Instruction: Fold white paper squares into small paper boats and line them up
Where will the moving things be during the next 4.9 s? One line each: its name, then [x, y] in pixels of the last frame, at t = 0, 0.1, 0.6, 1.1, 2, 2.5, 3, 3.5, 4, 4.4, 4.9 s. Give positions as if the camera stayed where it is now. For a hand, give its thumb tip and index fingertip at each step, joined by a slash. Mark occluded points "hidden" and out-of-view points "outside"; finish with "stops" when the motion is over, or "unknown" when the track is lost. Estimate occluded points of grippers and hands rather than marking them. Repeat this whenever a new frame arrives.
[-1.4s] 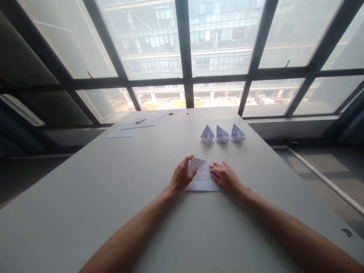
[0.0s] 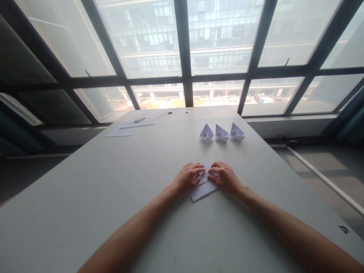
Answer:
white folded paper sheet: [205, 182] [204, 183] [205, 185] [205, 185] [202, 177] [201, 182] [202, 183] [202, 183] [202, 176] [205, 170] [205, 169]
left hand: [198, 176]/[207, 170] [197, 173]/[204, 167] [205, 184]/[207, 166] [205, 180]/[206, 164] [199, 168]/[200, 171] [199, 173]/[202, 164] [201, 176]/[203, 164] [201, 176]/[204, 166] [199, 172]/[205, 169] [203, 179]/[206, 170] [204, 181]/[204, 170]

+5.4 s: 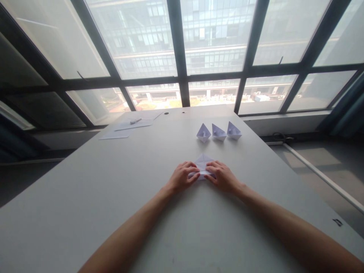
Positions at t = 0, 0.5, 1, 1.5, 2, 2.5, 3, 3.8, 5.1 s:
left hand: [199, 174]/[201, 173] [192, 170]/[200, 169] [193, 171]/[199, 169] [194, 170]/[200, 166] [201, 176]/[207, 169] [206, 182]/[205, 165] unknown
right hand: [206, 176]/[204, 172] [216, 165]/[208, 161] [215, 165]/[210, 162] [213, 166]/[209, 162] [212, 169]/[210, 171] [202, 178]/[203, 164] [205, 174]/[209, 161] [205, 176]/[203, 162] [210, 169]/[209, 158]

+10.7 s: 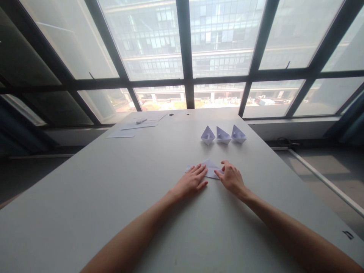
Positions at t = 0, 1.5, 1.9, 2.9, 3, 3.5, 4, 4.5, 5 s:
white folded paper sheet: [209, 170] [207, 164] stops
left hand: [207, 183]/[210, 170] [194, 167]/[191, 160] [192, 166]/[191, 165] [193, 166]/[192, 166] [193, 165]/[193, 166] [195, 168]/[196, 167] [194, 167]/[195, 163] [192, 164]/[193, 165] [195, 166]/[196, 165]

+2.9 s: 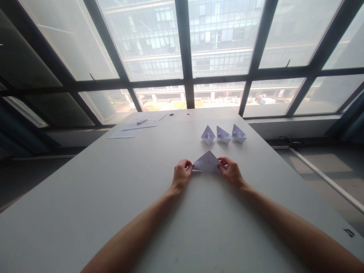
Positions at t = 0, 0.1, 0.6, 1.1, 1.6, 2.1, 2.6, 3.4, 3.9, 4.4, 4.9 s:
left hand: [193, 165]/[193, 166] [193, 165]/[193, 165] [196, 167]/[197, 167] [195, 167]/[195, 163] [193, 164]/[194, 164] [196, 165]/[197, 164] [195, 166]/[196, 162] [194, 169]/[197, 169] [211, 182]/[210, 169] [208, 179]/[207, 168] [208, 180]/[207, 168]
right hand: [219, 165]/[217, 160] [219, 165]/[217, 160] [219, 164]/[218, 160] [219, 164]/[218, 160] [220, 164]/[218, 159] [219, 164]/[218, 159] [219, 164]/[218, 159] [221, 165]/[219, 159] [219, 166]/[218, 159] [223, 164]/[223, 165] [220, 164]/[221, 165]

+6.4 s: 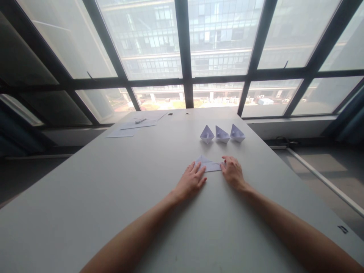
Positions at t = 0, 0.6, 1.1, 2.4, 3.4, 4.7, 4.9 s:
white folded paper sheet: [206, 165] [206, 165] [206, 165] [205, 166] [204, 166] [206, 178] [207, 177]
right hand: [223, 164]/[221, 158] [217, 168]/[218, 167] [217, 167]/[216, 161] [221, 166]/[218, 161] [204, 180]/[206, 167] [211, 173]/[209, 164] [213, 169]/[216, 159]

